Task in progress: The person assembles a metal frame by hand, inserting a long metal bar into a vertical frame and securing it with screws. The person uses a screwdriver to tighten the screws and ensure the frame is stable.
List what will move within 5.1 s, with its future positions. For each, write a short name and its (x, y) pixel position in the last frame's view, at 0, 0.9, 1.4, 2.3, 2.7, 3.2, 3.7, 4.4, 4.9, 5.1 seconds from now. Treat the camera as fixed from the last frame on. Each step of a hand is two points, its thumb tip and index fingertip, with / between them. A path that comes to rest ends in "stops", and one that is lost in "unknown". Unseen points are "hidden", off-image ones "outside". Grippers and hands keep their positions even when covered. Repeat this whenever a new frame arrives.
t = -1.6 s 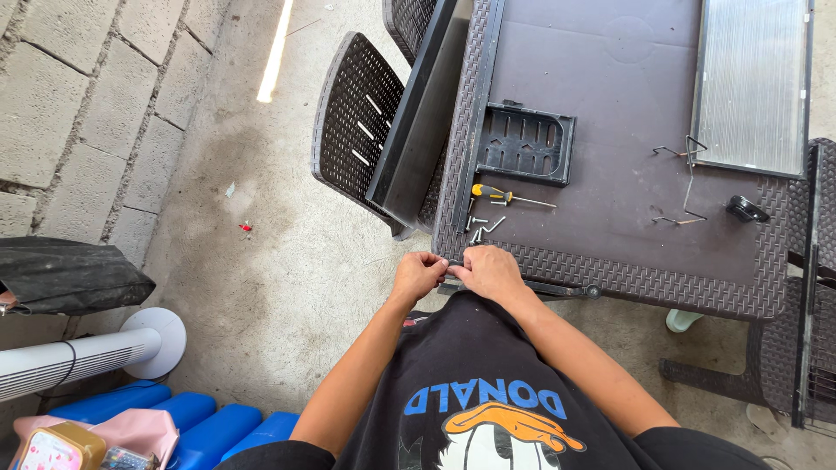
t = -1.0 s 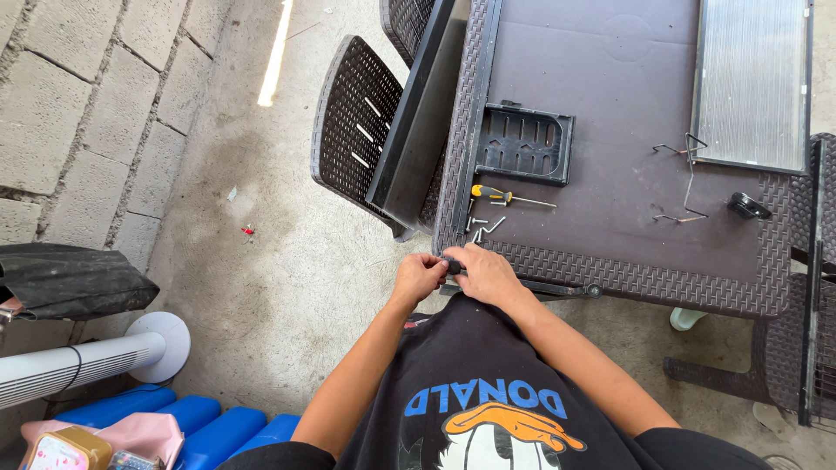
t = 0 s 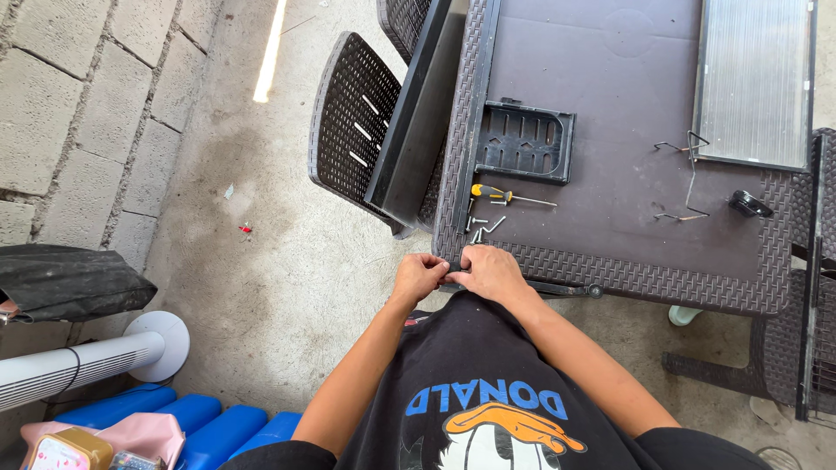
silver hex key: (495, 226) (495, 226) (495, 226) (495, 216) (432, 201) (295, 140) (270, 60) outside outside outside
left hand: (446, 265)/(445, 267) (446, 273)/(444, 276) (446, 267)/(441, 269) (427, 264)/(427, 268) (381, 219)/(383, 222) (229, 152)/(237, 152) (196, 69)/(201, 69) outside outside outside
right hand: (452, 281)/(470, 269) (460, 278)/(450, 263) (456, 279)/(455, 265) (491, 231)/(491, 227) (439, 209)/(441, 205) (307, 145)/(302, 141) (277, 68)/(276, 68) outside outside outside

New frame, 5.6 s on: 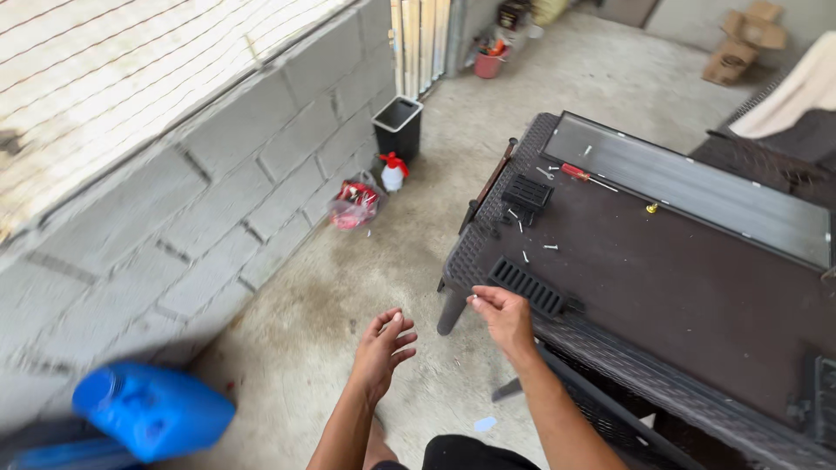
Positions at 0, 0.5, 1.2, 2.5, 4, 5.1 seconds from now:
dark metal frame with side panel: (485, 193) (485, 193) (485, 193) (520, 158) (577, 16) (714, 128)
silver hex key: (472, 299) (484, 221) (509, 206) (500, 214) stops
left hand: (398, 317)/(400, 312) (413, 178)/(416, 185) (492, 156)/(492, 162) (511, 155)/(510, 169) (535, 105)/(541, 97) (596, 188)/(624, 176)
right hand: (474, 299)/(473, 286) (479, 221)/(488, 216) (506, 205)/(510, 205) (516, 179)/(522, 178) (486, 165)/(509, 168) (565, 224)/(589, 230)

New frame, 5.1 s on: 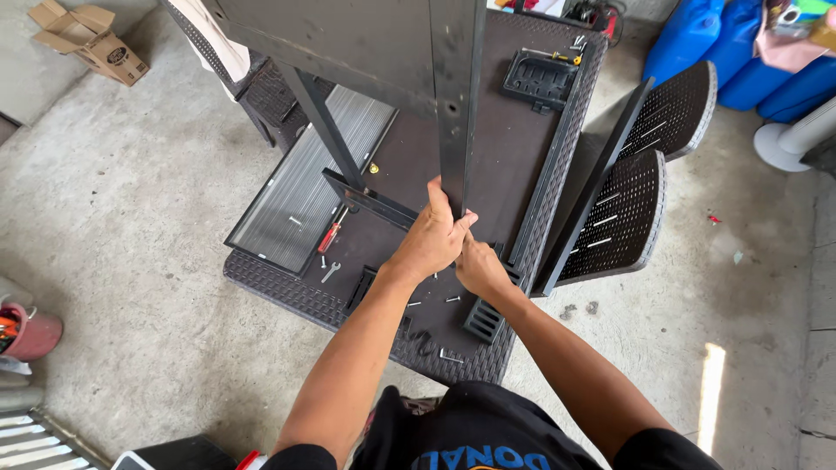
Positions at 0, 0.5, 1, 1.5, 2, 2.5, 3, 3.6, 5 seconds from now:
dark metal frame with side panel: (379, 72) (384, 72) (391, 81) (386, 76) (398, 76) (403, 68) (411, 64) (418, 66) (407, 83)
silver screw: (453, 299) (453, 299) (453, 299) (453, 299) (458, 279) (468, 224) (471, 214) (468, 218) hidden
left hand: (471, 216)/(448, 182) (467, 203)/(452, 173) (472, 205)/(458, 172) (455, 198)/(459, 183) (463, 197)/(469, 180) (463, 195)/(469, 180) (468, 198)/(471, 185) (471, 202)/(474, 189) (470, 220)/(470, 199)
right hand: (461, 256)/(464, 226) (454, 240)/(457, 222) (460, 238)/(461, 232) (463, 263)/(462, 256) (470, 282)/(465, 277) (465, 232)/(468, 230) (467, 219)/(471, 218) (469, 220)/(473, 216) (527, 219)/(530, 217)

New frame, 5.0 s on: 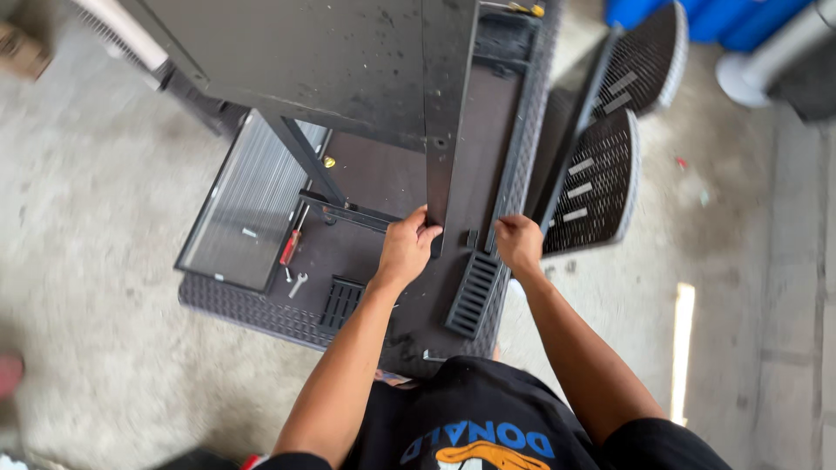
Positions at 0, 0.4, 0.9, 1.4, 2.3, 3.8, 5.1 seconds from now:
dark metal frame with side panel: (355, 94) (377, 100) (374, 110) (373, 116) (372, 115) (361, 118) (364, 110)
long dark metal bar: (517, 131) (517, 131) (608, 97) (610, 92) (623, 85) (607, 37) (602, 34)
left hand: (438, 230)/(437, 208) (461, 215)/(458, 197) (463, 220)/(456, 198) (464, 224)/(457, 202) (465, 228)/(457, 207) (467, 227)/(459, 206) (468, 225)/(461, 224)
right hand: (498, 221)/(501, 218) (521, 208)/(531, 208) (504, 211)/(534, 201) (509, 212)/(533, 202) (532, 177)/(519, 184) (488, 137)/(471, 157) (474, 135)/(471, 155)

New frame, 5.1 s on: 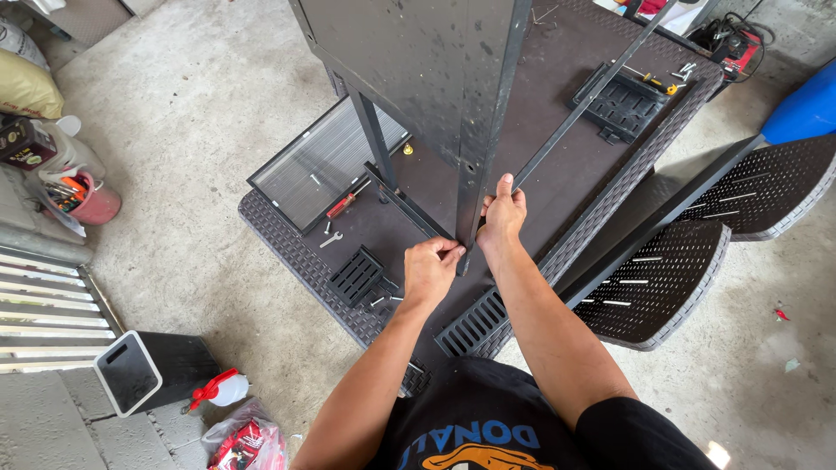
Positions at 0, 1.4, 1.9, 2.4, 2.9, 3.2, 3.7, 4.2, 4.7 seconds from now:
dark metal frame with side panel: (418, 107) (413, 104) (413, 106) (418, 103) (412, 103) (406, 104) (403, 106) (395, 107) (392, 111)
long dark metal bar: (579, 114) (566, 106) (568, 108) (572, 109) (570, 108) (564, 107) (562, 109) (553, 108) (544, 108)
right hand: (510, 174)/(499, 191) (508, 170)/(494, 181) (504, 172)/(493, 189) (508, 174)/(495, 184) (505, 173)/(493, 186) (499, 172)/(491, 186) (497, 171)/(488, 186) (489, 173)/(483, 189) (484, 174)/(478, 185)

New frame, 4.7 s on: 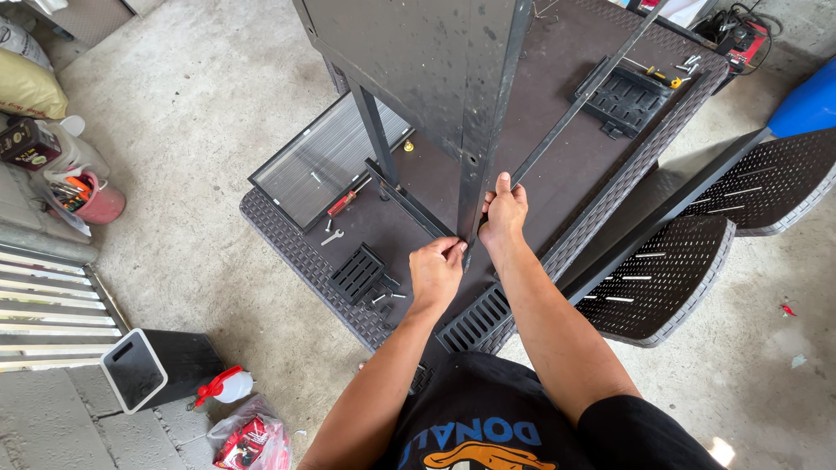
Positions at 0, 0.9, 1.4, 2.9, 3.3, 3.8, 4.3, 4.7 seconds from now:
dark metal frame with side panel: (418, 104) (416, 105) (415, 108) (432, 105) (427, 104) (430, 103) (467, 99) (470, 100)
long dark metal bar: (572, 111) (574, 114) (577, 124) (589, 130) (584, 130) (579, 147) (591, 170) (590, 200)
left hand: (463, 241)/(458, 240) (462, 244)/(466, 259) (463, 251)/(456, 260) (466, 250)/(458, 257) (466, 254)/(468, 228) (465, 256)/(468, 231) (465, 256)/(475, 229) (477, 246)/(484, 215)
right hand: (505, 174)/(498, 185) (510, 177)/(500, 183) (508, 189)/(497, 192) (511, 198)/(505, 194) (510, 198)/(502, 197) (512, 207)/(501, 203) (513, 217)/(500, 215) (489, 276)/(486, 276)

